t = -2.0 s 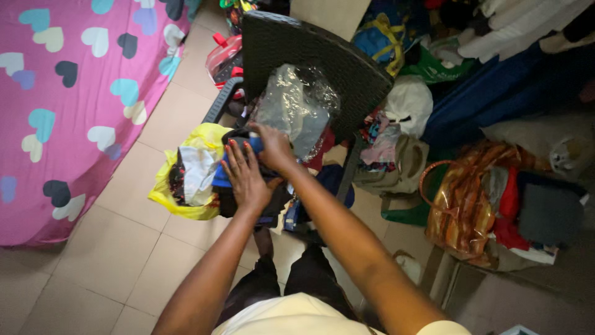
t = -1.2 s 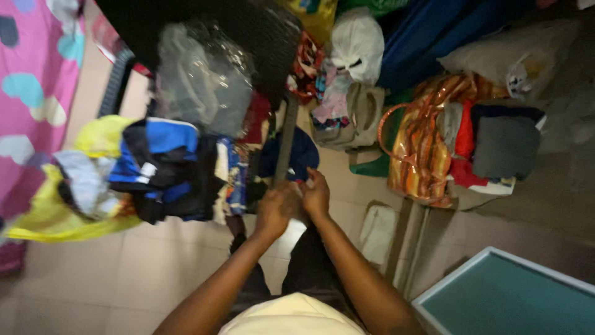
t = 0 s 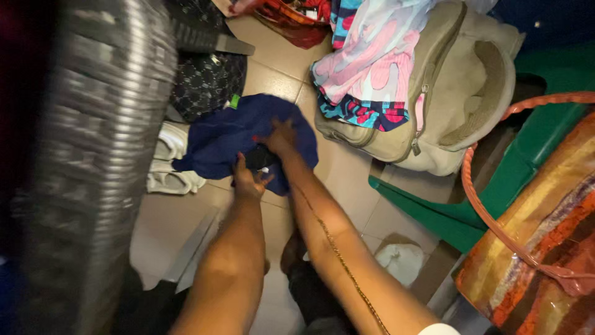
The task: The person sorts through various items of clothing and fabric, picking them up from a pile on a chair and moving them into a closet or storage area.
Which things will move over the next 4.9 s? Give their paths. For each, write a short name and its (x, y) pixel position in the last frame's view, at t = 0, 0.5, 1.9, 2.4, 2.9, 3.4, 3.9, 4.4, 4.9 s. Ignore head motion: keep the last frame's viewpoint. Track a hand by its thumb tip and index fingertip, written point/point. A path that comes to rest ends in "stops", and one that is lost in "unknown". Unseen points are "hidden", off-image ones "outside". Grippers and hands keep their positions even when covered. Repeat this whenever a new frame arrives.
navy garment with teal stripes: (246, 140) (252, 237) hidden hidden hidden hidden hidden hidden hidden
small black cloth: (258, 156) hidden hidden hidden hidden hidden outside hidden hidden
left hand: (239, 153)/(247, 155) (255, 265)/(248, 253) unknown
right hand: (252, 139)/(273, 104) (267, 262)/(270, 246) unknown

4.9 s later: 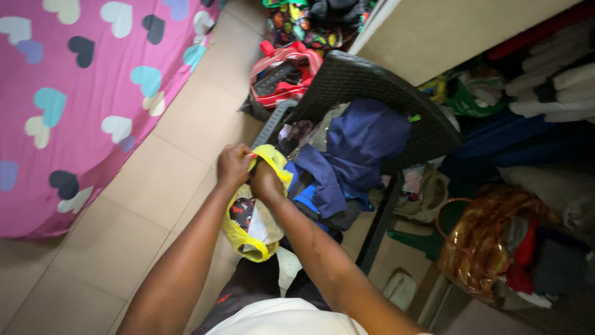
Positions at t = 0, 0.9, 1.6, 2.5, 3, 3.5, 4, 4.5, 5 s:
navy garment with teal stripes: (358, 151) (353, 172) (470, 317) (515, 321) (548, 275) outside outside outside outside
small black cloth: (287, 178) (259, 188) stops
yellow plastic bag of clothes: (256, 207) (260, 219) stops
left hand: (253, 155)/(248, 154) (320, 181)/(319, 170) (459, 302)/(453, 275) (493, 229)/(454, 216) (385, 253)/(373, 217) (450, 270)/(446, 258) outside (525, 334)/(529, 305) (521, 279)/(515, 257)
right hand: (249, 166)/(251, 153) (373, 189)/(383, 163) outside (581, 294)/(586, 287) outside outside (503, 313)/(530, 273) (585, 301)/(591, 298) (518, 319)/(522, 291)

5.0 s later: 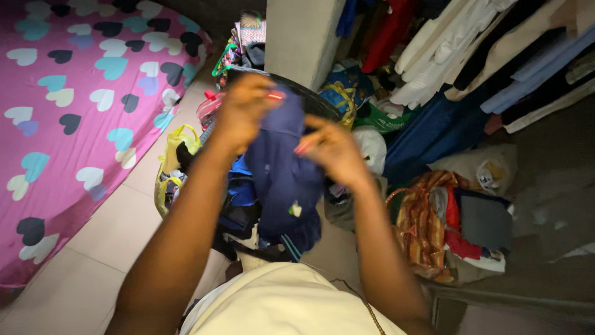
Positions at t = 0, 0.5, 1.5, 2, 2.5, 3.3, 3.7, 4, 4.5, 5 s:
navy garment with teal stripes: (284, 167) (337, 166) (301, 184) (299, 178) (278, 178) (292, 203) (288, 201) (292, 197) (325, 175) (327, 139)
left hand: (279, 101)/(274, 89) (259, 198)/(269, 184) (312, 153)/(322, 129) (276, 167)/(273, 150) (245, 112)/(249, 103) (283, 184)/(303, 162) (267, 187)/(294, 167) (268, 184)/(292, 160) (282, 163)/(273, 150) (320, 37)/(314, 43)
right hand: (304, 145)/(306, 128) (384, 108)/(369, 105) (344, 156)/(340, 136) (378, 116)/(384, 113) (313, 227)/(301, 200) (311, 192)/(317, 180) (319, 182)/(322, 174) (329, 165)/(334, 156) (390, 132)/(402, 120) (419, 62)/(433, 59)

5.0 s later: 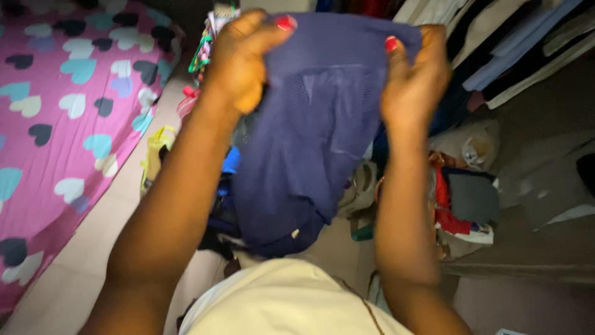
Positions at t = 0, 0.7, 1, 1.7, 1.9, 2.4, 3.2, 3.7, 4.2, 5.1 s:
navy garment with teal stripes: (307, 130) (337, 109) (326, 117) (297, 187) (278, 189) (306, 154) (226, 184) (233, 183) (232, 167) (232, 167)
left hand: (288, 23)/(283, 29) (308, 155)/(292, 57) (285, 145)/(307, 141) (251, 134)/(287, 143) (245, 111)/(283, 127) (270, 172)/(268, 175) (218, 185)/(228, 184) (266, 217)/(275, 224) (343, 180)/(346, 183) (350, 164)/(351, 167)
right hand: (395, 42)/(409, 38) (386, 55)/outside (392, 51)/outside (308, 171)/(293, 167) (304, 177)/(287, 176) (325, 148)/(307, 146) (230, 208)/(225, 181) (262, 189)/(266, 172) (348, 175)/(354, 174) (356, 166)/(351, 171)

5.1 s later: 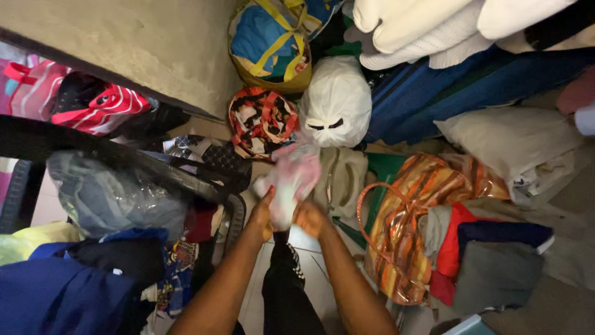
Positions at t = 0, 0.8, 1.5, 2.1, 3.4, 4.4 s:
pink and grey patterned garment: (290, 181) (231, 251) outside outside outside outside
left hand: (281, 199)/(286, 199) (180, 316)/(197, 297) outside outside outside outside
right hand: (289, 204)/(285, 205) (246, 276)/(227, 251) outside outside outside outside

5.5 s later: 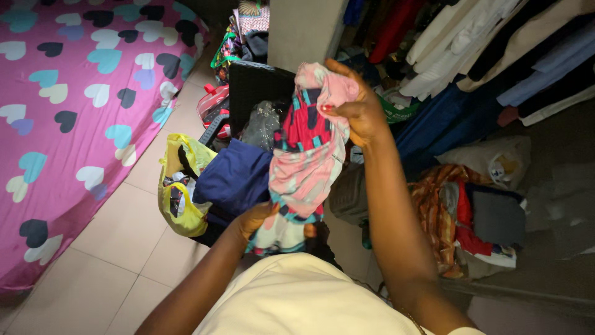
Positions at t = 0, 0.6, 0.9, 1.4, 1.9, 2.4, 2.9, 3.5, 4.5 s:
navy garment with teal stripes: (234, 179) (234, 179) (234, 179) (234, 179) (256, 187) (244, 177) stops
pink and grey patterned garment: (305, 158) (271, 208) (277, 221) (239, 192) (233, 193) (224, 190) (231, 200) (226, 201) (278, 207)
left hand: (274, 202)/(301, 204) (271, 204)/(287, 206) (275, 226)/(283, 219) (249, 180)/(225, 152) (252, 191)/(223, 166) (236, 195)/(210, 172) (237, 213)/(213, 173) (234, 216)/(213, 180) (259, 196)/(245, 176)
right hand: (330, 113)/(327, 65) (296, 216)/(286, 193) (282, 219)/(273, 207) (239, 197)/(239, 191) (271, 169)/(270, 175) (219, 200)/(246, 178) (233, 194)/(253, 187) (229, 203)/(271, 187) (295, 200)/(289, 199)

